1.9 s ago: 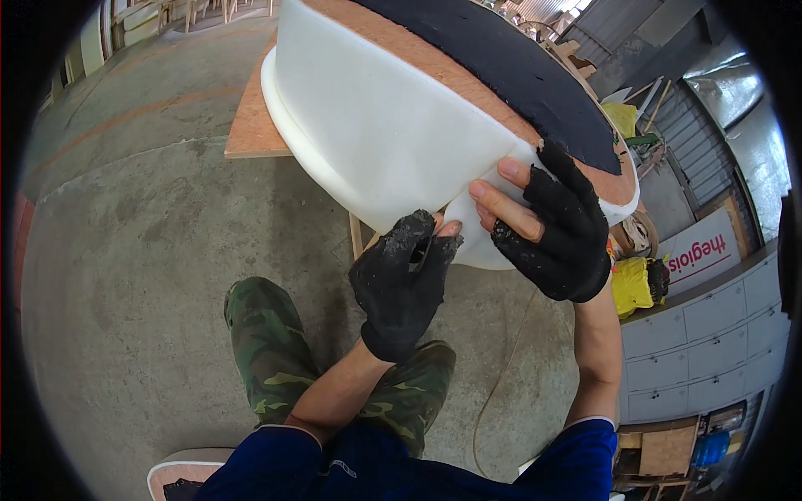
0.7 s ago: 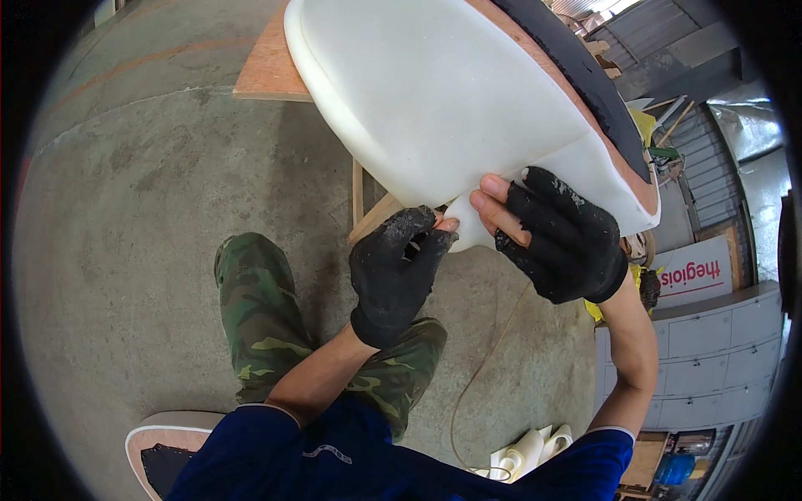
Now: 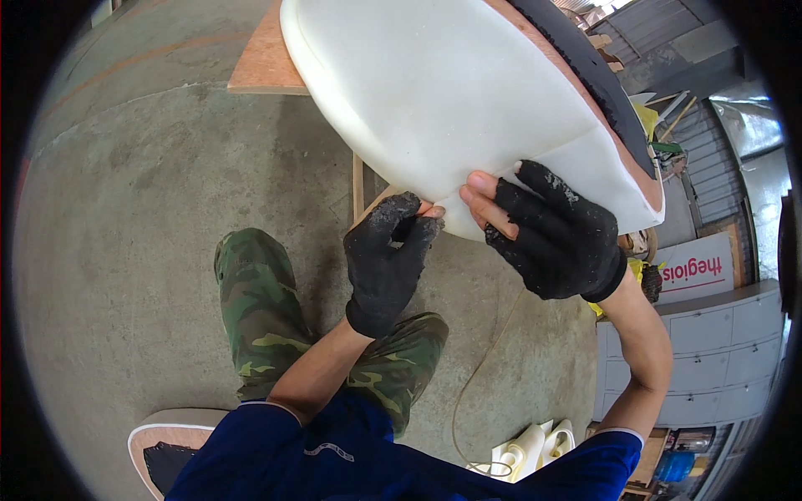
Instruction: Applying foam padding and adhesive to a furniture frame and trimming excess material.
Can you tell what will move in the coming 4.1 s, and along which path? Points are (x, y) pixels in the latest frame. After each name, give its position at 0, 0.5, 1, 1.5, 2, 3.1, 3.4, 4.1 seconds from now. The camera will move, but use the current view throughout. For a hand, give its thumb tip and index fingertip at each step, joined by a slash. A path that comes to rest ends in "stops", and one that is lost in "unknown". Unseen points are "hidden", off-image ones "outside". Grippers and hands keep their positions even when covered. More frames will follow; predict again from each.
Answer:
oval wooden seat frame wrapped in white foam: (482, 100) (522, 74) (552, 84) (548, 90) (536, 92) (570, 111) (569, 115) (528, 94)
left hand: (431, 217)/(425, 210) (513, 185)/(459, 90) (578, 164)/(527, 31) (606, 135)/(613, 99) (595, 96)/(623, 10) (556, 154)/(548, 37) (601, 239)/(644, 167) (498, 342)/(537, 329)
right hand: (509, 224)/(478, 195) (574, 204)/(635, 163) (593, 213)/(657, 151) (589, 196)/(636, 151) (589, 165)/(639, 129) (574, 208)/(645, 231) (599, 224)/(649, 228) (644, 253)/(657, 238)

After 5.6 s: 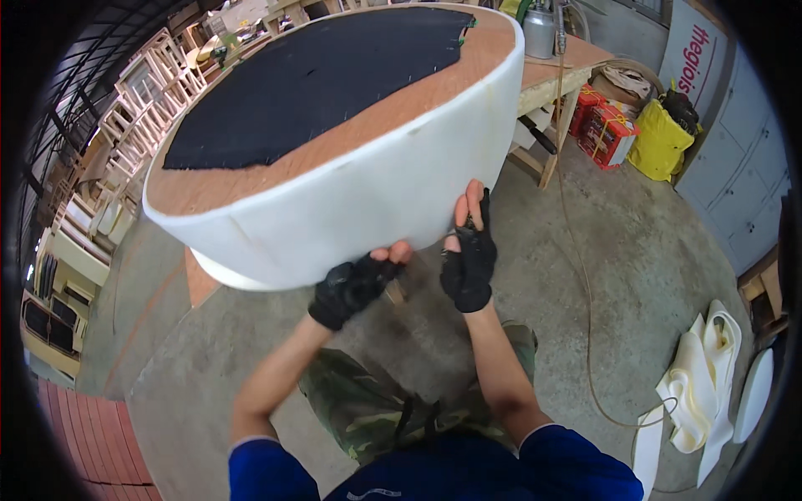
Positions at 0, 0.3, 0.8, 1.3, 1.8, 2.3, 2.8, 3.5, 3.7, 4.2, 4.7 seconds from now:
oval wooden seat frame wrapped in white foam: (345, 144) (363, 142) (366, 134) (366, 137) (361, 105) (335, 107) (343, 112) (230, 38) outside outside outside
left hand: (393, 280)/(397, 256) (405, 309)/(407, 297) (369, 252)/(376, 247) (385, 272)/(382, 256) (323, 352)/(336, 350) (274, 294)/(294, 290) (159, 294)/(181, 285) (105, 51)/(108, 65) unknown
right hand: (451, 230)/(467, 191) (456, 228)/(447, 225) (440, 201)/(436, 208) (454, 220)/(444, 218) (559, 165)/(554, 156) (542, 150)/(536, 146) (565, 89)/(544, 106) (478, 3)/(463, 18) outside (444, 20)/(437, 54) (546, 32)/(551, 37)

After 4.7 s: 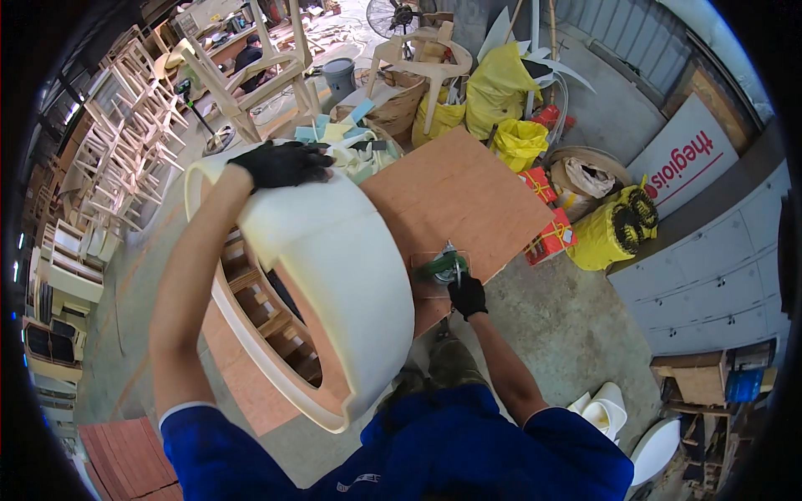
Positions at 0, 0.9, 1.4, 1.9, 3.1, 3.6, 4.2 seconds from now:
oval wooden seat frame wrapped in white foam: (307, 282) (365, 289) (373, 288) stops
glue spray gun with metal can and green strap: (444, 268) (515, 196) (512, 206) stops
left hand: (329, 181)/(334, 164) (466, 197)/(473, 189) (399, 362)/(406, 368) (412, 391)/(416, 387) (450, 374)/(448, 373) (490, 284)/(488, 285) (493, 337)/(493, 339)
right hand: (450, 284)/(459, 277) (535, 207)/(534, 200) (535, 209)/(535, 202) (480, 341)/(479, 331) (472, 260)/(474, 259) (466, 260)/(475, 260) (496, 289)/(501, 293)

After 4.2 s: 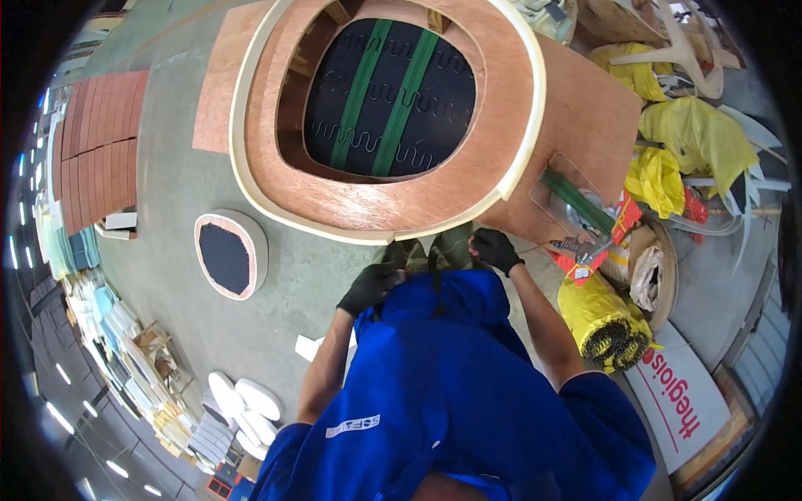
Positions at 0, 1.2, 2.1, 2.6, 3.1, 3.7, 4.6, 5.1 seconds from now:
left hand: (402, 276)/(405, 272) (371, 347)/(374, 347) (386, 375)/(393, 376) (383, 364)/(385, 359) (370, 337)/(373, 335) (380, 313)/(384, 312) (470, 357)/(465, 356) (458, 344)/(461, 341)
right hand: (471, 238)/(471, 244) (435, 235)/(435, 240) (423, 178)/(428, 178) (422, 207)/(432, 206) (554, 248)/(581, 251) (608, 211)/(604, 205) (561, 214)/(548, 190) (574, 228)/(559, 201)

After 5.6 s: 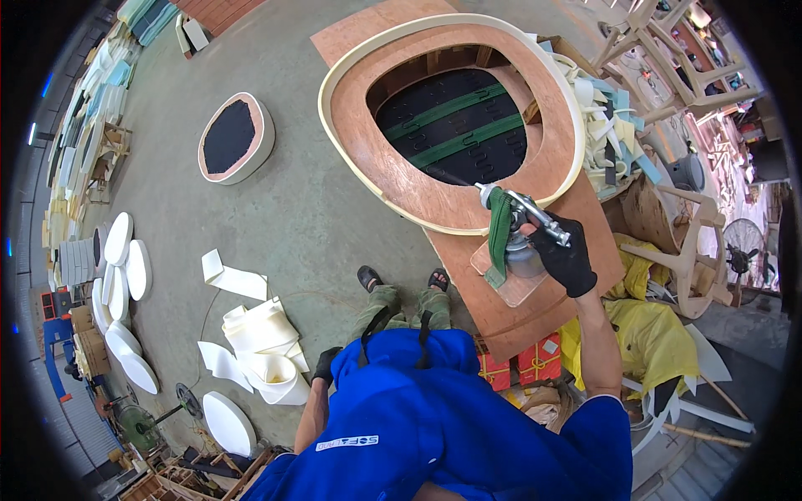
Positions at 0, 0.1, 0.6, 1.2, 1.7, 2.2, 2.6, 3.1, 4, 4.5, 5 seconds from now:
glue spray gun with metal can and green strap: (519, 238) (519, 240) (508, 235) (513, 247) (458, 185) (419, 160) (409, 179) (418, 157) (390, 161) (397, 133) (408, 94)
left hand: (344, 351)/(346, 351) (345, 353)/(346, 352) (345, 349)/(346, 348) (345, 353)/(348, 351) (329, 337)/(332, 335) (297, 307)/(301, 307) (294, 311)/(298, 311) (294, 311)/(296, 305) (276, 296)/(282, 297) (274, 291)/(278, 291) (256, 232)/(261, 235)
right hand: (523, 230)/(524, 219) (525, 231)/(526, 221) (513, 230)/(515, 218) (511, 239)/(513, 223) (456, 175)/(464, 173) (418, 138)/(420, 139) (403, 158)/(413, 158) (423, 130)/(430, 142) (393, 133)/(404, 146) (403, 101)/(412, 122) (419, 67)/(424, 88)

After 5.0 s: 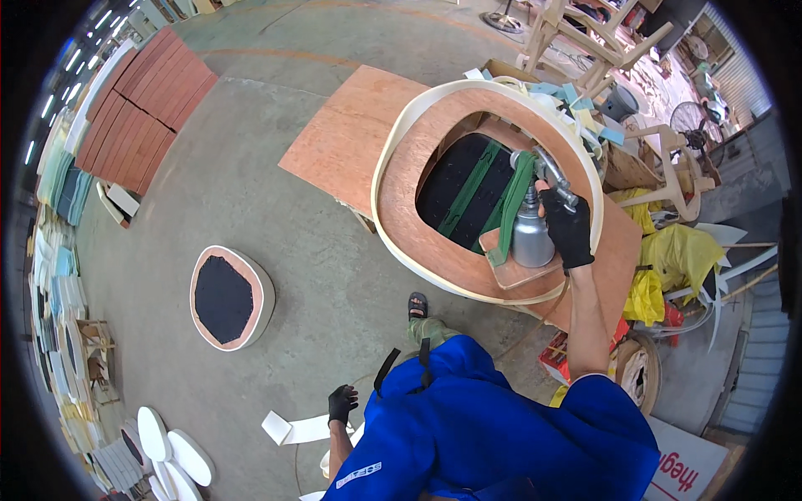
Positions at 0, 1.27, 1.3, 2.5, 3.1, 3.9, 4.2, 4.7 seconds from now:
glue spray gun with metal can and green strap: (529, 217) (523, 200) (522, 196) (475, 178) (473, 161) (490, 162) (491, 172) (489, 184)
left hand: (349, 389)/(353, 388) (324, 337)/(325, 335) (321, 331)/(323, 330) (288, 277)/(292, 281) (293, 271)/(297, 274) (292, 234)/(296, 238) (287, 220)/(290, 226) (292, 210)/(293, 216)
right hand: (536, 191)/(538, 206) (529, 185)/(532, 197) (526, 180)/(529, 193) (492, 148)/(495, 169) (487, 129)/(488, 148) (511, 136)/(511, 156) (512, 144)/(512, 164) (520, 156)/(514, 179)

